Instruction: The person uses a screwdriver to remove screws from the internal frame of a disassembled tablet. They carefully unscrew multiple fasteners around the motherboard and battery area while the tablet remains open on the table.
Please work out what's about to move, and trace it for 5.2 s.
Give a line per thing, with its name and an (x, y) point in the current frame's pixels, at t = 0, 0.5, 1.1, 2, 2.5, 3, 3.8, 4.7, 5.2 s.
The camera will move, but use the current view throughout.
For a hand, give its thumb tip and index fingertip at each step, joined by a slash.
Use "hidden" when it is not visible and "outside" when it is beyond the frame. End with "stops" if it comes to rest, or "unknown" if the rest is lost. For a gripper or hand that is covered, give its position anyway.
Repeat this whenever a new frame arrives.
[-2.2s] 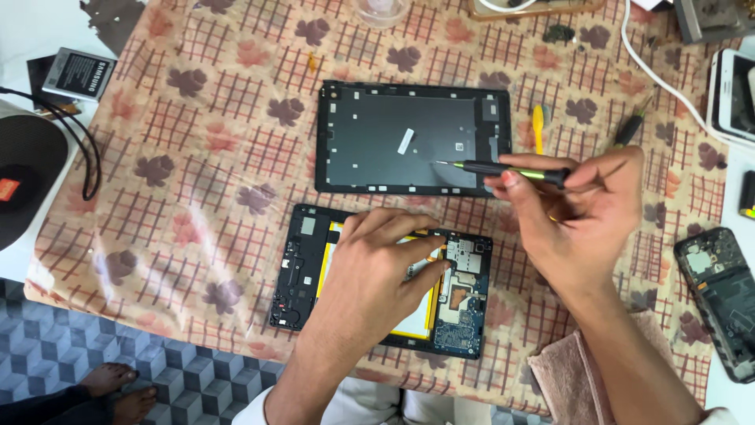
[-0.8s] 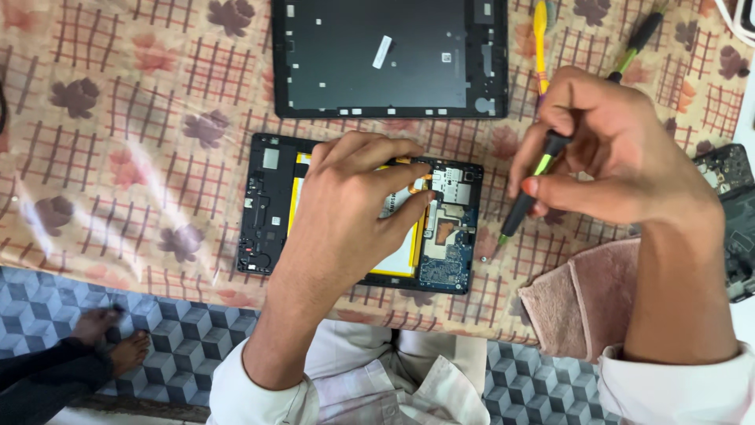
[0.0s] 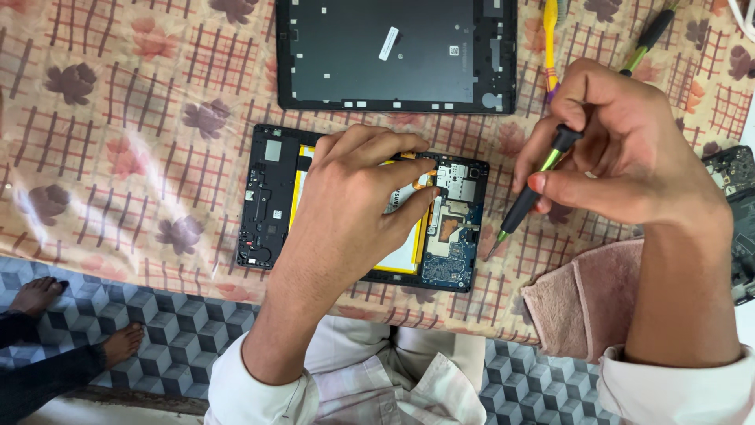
black and green precision screwdriver: (533, 187) (498, 195) (501, 189) (493, 192) (509, 172) (511, 171) (510, 125) (481, 164) (473, 174)
left hand: (430, 196)/(427, 174) (434, 195)/(430, 170) (417, 198)/(428, 167) (424, 250)/(422, 158) (424, 253)/(423, 162) (428, 259)/(420, 159) (427, 253)/(431, 160) (420, 281)/(421, 153) (412, 292)/(420, 150)
right hand: (543, 175)/(574, 134) (513, 186)/(546, 138) (522, 176)/(556, 137) (511, 181)/(540, 140) (526, 153)/(569, 114) (528, 156)/(576, 120) (533, 101)/(573, 48) (470, 189)/(472, 95) (466, 203)/(462, 127)

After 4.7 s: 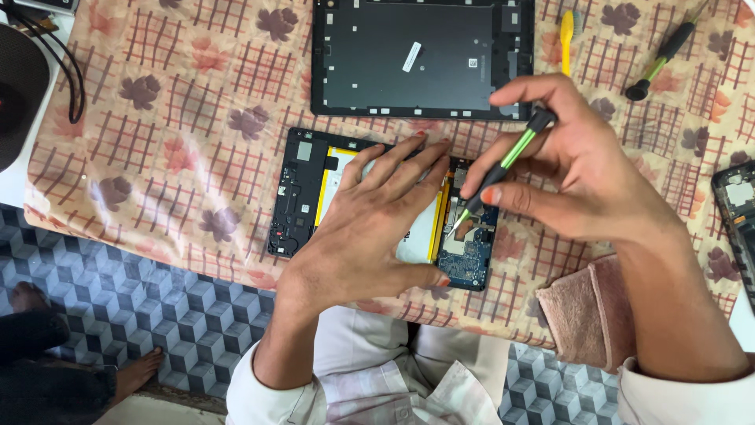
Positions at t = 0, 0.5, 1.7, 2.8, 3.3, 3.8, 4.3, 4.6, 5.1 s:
black and green precision screwdriver: (500, 170) (493, 180) (496, 180) (490, 176) (530, 131) (515, 139) (509, 153) (500, 159) (504, 146)
left hand: (438, 283)/(442, 159) (430, 293)/(442, 157) (439, 294)/(442, 160) (449, 259)/(448, 159) (450, 252)/(459, 148) (438, 254)/(454, 149) (434, 240)/(458, 150) (439, 251)/(456, 154) (441, 268)/(462, 161)
right hand: (489, 194)/(491, 105) (486, 208)/(482, 134) (489, 205)/(492, 141) (484, 205)/(479, 147) (519, 135)/(540, 74) (503, 154)/(528, 82) (497, 166)/(515, 95) (487, 179)/(503, 113) (495, 150)/(530, 70)

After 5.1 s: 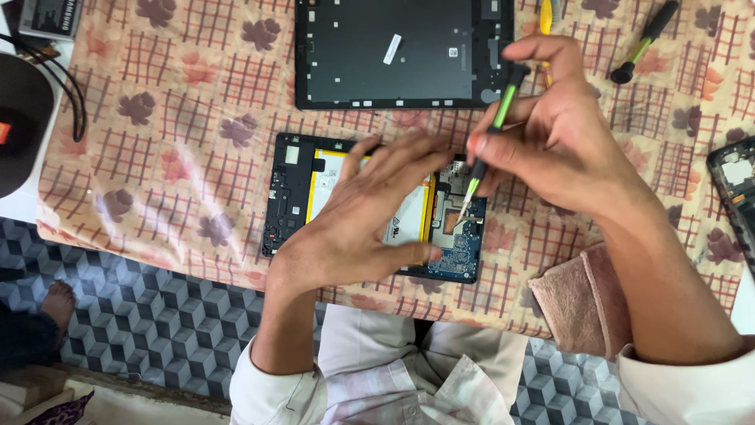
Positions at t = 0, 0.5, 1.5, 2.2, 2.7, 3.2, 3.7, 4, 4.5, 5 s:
black and green precision screwdriver: (492, 136) (543, 67) (556, 72) (593, 70) (547, 177) (553, 174) (552, 164) (561, 155) (556, 154) (549, 157)
opened tablet with exposed battery and motherboard: (375, 208) (377, 174) (371, 171) (402, 146) (397, 159) stops
left hand: (437, 261)/(450, 153) (428, 241)/(446, 128) (428, 14)/outside (434, 209)/(480, 101) (448, 183)/(458, 163) (451, 186)/(455, 162) (447, 187)/(454, 172) (450, 220)/(457, 191) (453, 209)/(454, 189) (454, 211)/(454, 195)
right hand: (483, 140)/(512, 58) (539, 47)/(596, 0) (575, 19)/(554, 35) (565, 79)/outside (519, 186)/(597, 154) (529, 181)/(581, 151) (529, 170)/(577, 139) (542, 166)/(585, 133) (538, 158)/(577, 121) (535, 164)/(574, 131)

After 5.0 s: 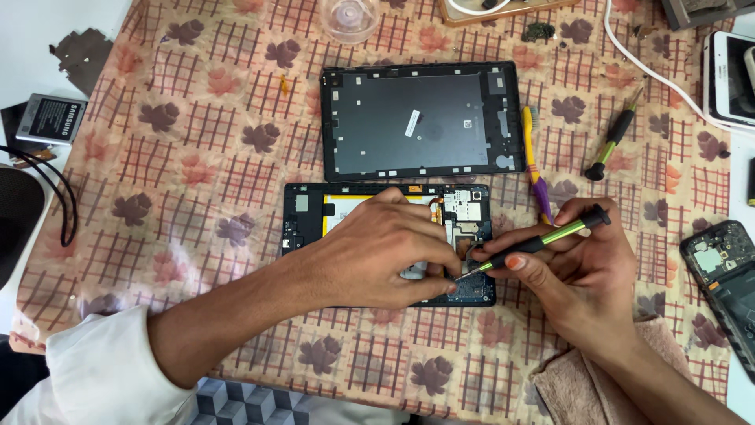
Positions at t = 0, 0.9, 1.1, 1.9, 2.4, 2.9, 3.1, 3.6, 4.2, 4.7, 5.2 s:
black and green precision screwdriver: (533, 244) (541, 236) (537, 238) (544, 248) (539, 247) (534, 241) (534, 240) (532, 240) (506, 265) (497, 265) (489, 268)
left hand: (447, 296)/(445, 278) (446, 293)/(444, 279) (444, 289)/(443, 276) (437, 260)/(455, 254) (436, 258)/(456, 254) (440, 259)/(455, 253) (443, 260)/(456, 251) (444, 270)/(445, 252) (426, 263)/(450, 249) (427, 262)/(452, 243) (427, 264)/(452, 234)
right hand: (521, 251)/(553, 221) (527, 244)/(560, 211) (522, 243)/(555, 211) (522, 253)/(566, 227) (521, 256)/(560, 220) (518, 250)/(558, 217) (517, 247)/(557, 217) (514, 247)/(554, 217) (478, 280)/(546, 249) (471, 276)/(501, 244) (466, 277)/(474, 246)

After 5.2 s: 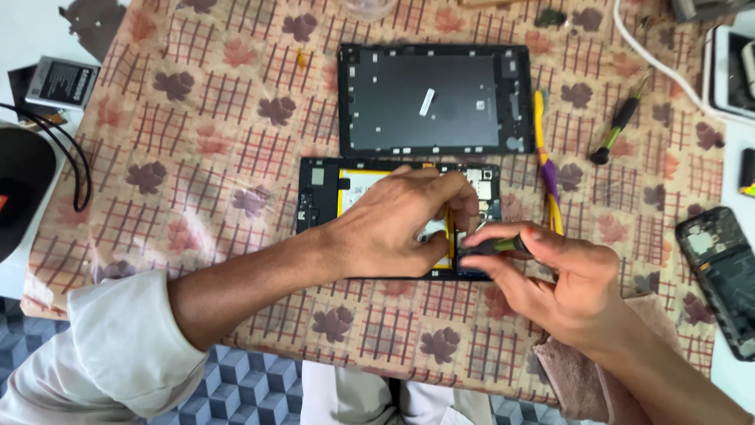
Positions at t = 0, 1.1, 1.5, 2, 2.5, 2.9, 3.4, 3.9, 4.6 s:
black and green precision screwdriver: (497, 246) (504, 230) (503, 243) (504, 231) (492, 229) (481, 258) (499, 235) (492, 243) (568, 178)
left hand: (436, 242)/(461, 214) (438, 240)/(472, 198) (439, 238)/(472, 202) (440, 235)/(475, 191) (436, 237)/(474, 190) (440, 230)/(474, 190) (434, 225)/(468, 181) (440, 225)/(476, 182) (433, 208)/(454, 162)
right hand: (473, 255)/(485, 222) (486, 266)/(513, 238) (485, 258)/(504, 234) (479, 273)/(507, 238) (477, 257)/(519, 221) (484, 273)/(497, 258) (482, 271)/(498, 240) (486, 261)/(507, 228) (553, 188)/(631, 157)

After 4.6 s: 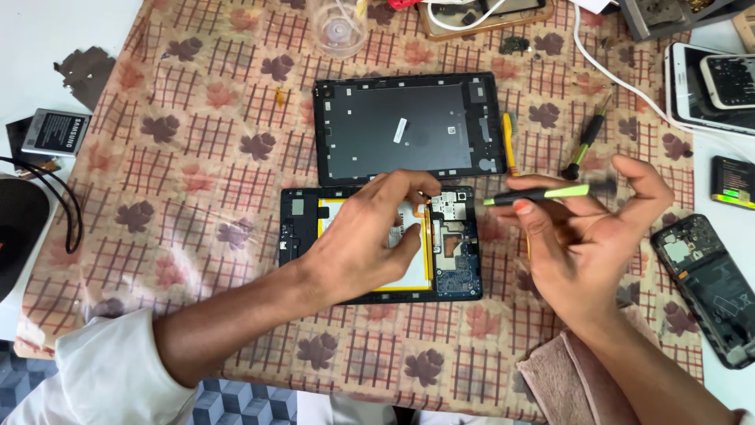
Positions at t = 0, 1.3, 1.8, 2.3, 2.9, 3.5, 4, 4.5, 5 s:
black and green precision screwdriver: (540, 195) (552, 192) (477, 196) (468, 203) (478, 203) (538, 247) (533, 240) stops
opened tablet with exposed battery and motherboard: (380, 244) (375, 271) stops
left hand: (414, 230)/(430, 186) (428, 249)/(439, 227) (425, 242)/(426, 236) (424, 253)/(420, 250) (421, 251)/(419, 251) (418, 255)/(421, 249) (423, 255)/(418, 251) (428, 258)/(419, 252) (441, 269)/(438, 235)
right hand: (528, 205)/(597, 173) (525, 203)/(601, 163) (493, 223)/(484, 222) (482, 223)/(474, 213) (496, 219)/(488, 211) (566, 223)/(551, 240) (558, 221)/(548, 230) (563, 222)/(547, 229) (578, 227)/(557, 224)

